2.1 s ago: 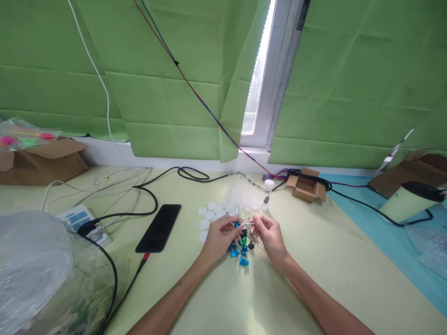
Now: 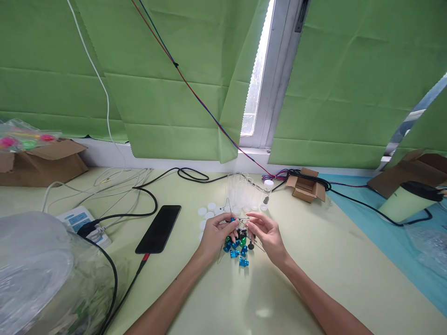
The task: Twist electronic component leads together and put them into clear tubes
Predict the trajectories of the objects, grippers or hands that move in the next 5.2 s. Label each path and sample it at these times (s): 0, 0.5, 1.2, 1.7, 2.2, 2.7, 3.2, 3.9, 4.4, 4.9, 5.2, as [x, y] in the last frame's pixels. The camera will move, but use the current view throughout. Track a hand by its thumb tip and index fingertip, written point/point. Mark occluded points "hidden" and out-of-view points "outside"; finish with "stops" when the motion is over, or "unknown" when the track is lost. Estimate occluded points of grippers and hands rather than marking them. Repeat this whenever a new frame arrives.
right hand: [249, 223]/[246, 217] [251, 219]/[250, 228] [249, 221]/[249, 216] [250, 220]/[251, 226] [249, 220]/[252, 231] [248, 224]/[245, 221] [251, 219]/[249, 228] [250, 220]/[249, 219] [249, 221]/[251, 223] [249, 221]/[254, 233] [249, 220]/[255, 233]

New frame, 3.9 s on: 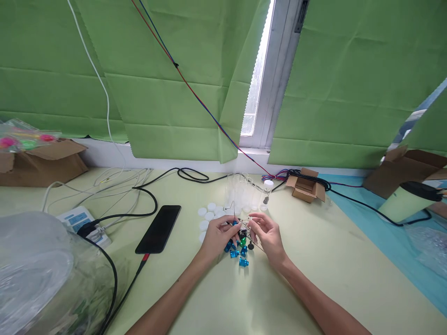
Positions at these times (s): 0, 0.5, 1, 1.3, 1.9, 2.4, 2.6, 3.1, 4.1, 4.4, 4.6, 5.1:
right hand: [250, 220]/[249, 219] [249, 221]/[251, 223] [249, 221]/[254, 233] [249, 220]/[255, 233] [248, 223]/[247, 224] [251, 219]/[254, 232] [252, 218]/[255, 232] [252, 216]/[256, 232] [250, 220]/[252, 235] stops

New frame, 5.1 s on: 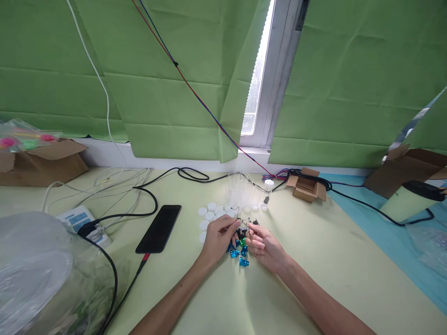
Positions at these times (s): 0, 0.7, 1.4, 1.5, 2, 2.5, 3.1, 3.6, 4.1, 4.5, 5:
blue component with wire leads: [236, 230] [228, 223] [227, 223] [227, 222] [225, 220] [226, 220] [227, 221] stops
left hand: [240, 222]/[240, 232] [233, 214]/[234, 221] [229, 211]/[227, 210] [229, 210]/[228, 208] [226, 209]/[228, 218] [226, 209]/[228, 219] [226, 210]/[228, 221] [227, 210]/[229, 220] [228, 211]/[230, 220] stops
right hand: [248, 224]/[253, 235] [252, 217]/[256, 233] [248, 227]/[250, 234] [247, 227]/[249, 232] [247, 226]/[243, 225] [227, 256]/[225, 254] [227, 255]/[227, 255] [245, 230]/[238, 226] [250, 232]/[235, 225] stops

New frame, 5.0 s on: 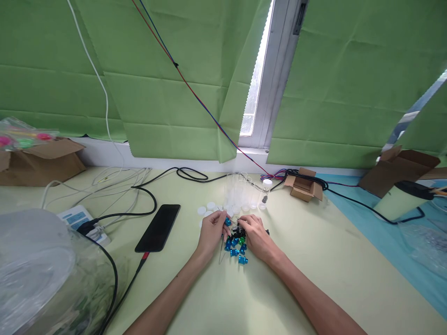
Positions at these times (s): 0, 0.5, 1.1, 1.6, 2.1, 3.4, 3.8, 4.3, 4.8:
blue component with wire leads: [228, 221] [228, 221] [231, 222] [232, 223] [234, 225] [234, 222] [235, 222] [237, 225] [234, 223]
left hand: [230, 210]/[230, 220] [230, 210]/[231, 220] [233, 212]/[233, 220] [233, 212]/[235, 221] [235, 216]/[237, 224] [241, 225]/[238, 221] [242, 225]/[242, 221] [243, 228]/[246, 225] [242, 224]/[241, 221]
right hand: [250, 230]/[236, 224] [248, 224]/[236, 218] [242, 228]/[233, 226] [241, 229]/[233, 226] [240, 231]/[233, 230] [245, 222]/[243, 222] [246, 220]/[243, 223] [247, 220]/[244, 226] [245, 223]/[242, 222]

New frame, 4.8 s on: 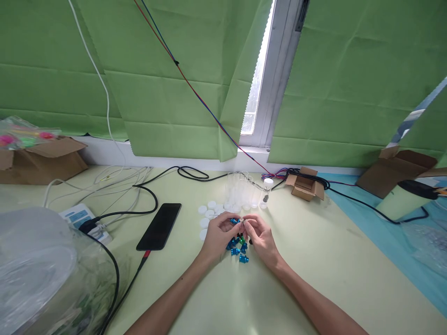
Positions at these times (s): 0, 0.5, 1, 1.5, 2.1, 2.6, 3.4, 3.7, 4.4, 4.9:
right hand: [245, 222]/[243, 221] [245, 224]/[244, 221] [247, 222]/[244, 226] [249, 220]/[249, 235] [245, 224]/[244, 222] [248, 221]/[248, 234] [248, 221]/[245, 226] [245, 225]/[242, 222] [248, 223]/[247, 237] [246, 225]/[243, 219]

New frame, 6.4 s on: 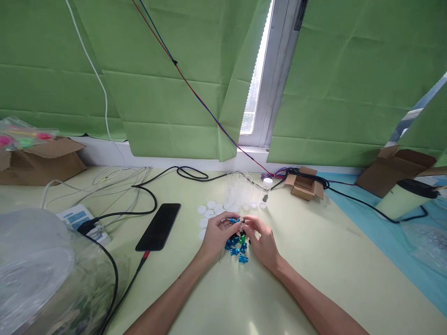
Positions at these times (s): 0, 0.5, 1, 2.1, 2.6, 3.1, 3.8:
right hand: [246, 226]/[243, 220] [247, 225]/[243, 228] [249, 222]/[247, 234] [249, 222]/[248, 236] [246, 225]/[243, 221] [246, 225]/[243, 227] [248, 224]/[245, 229]

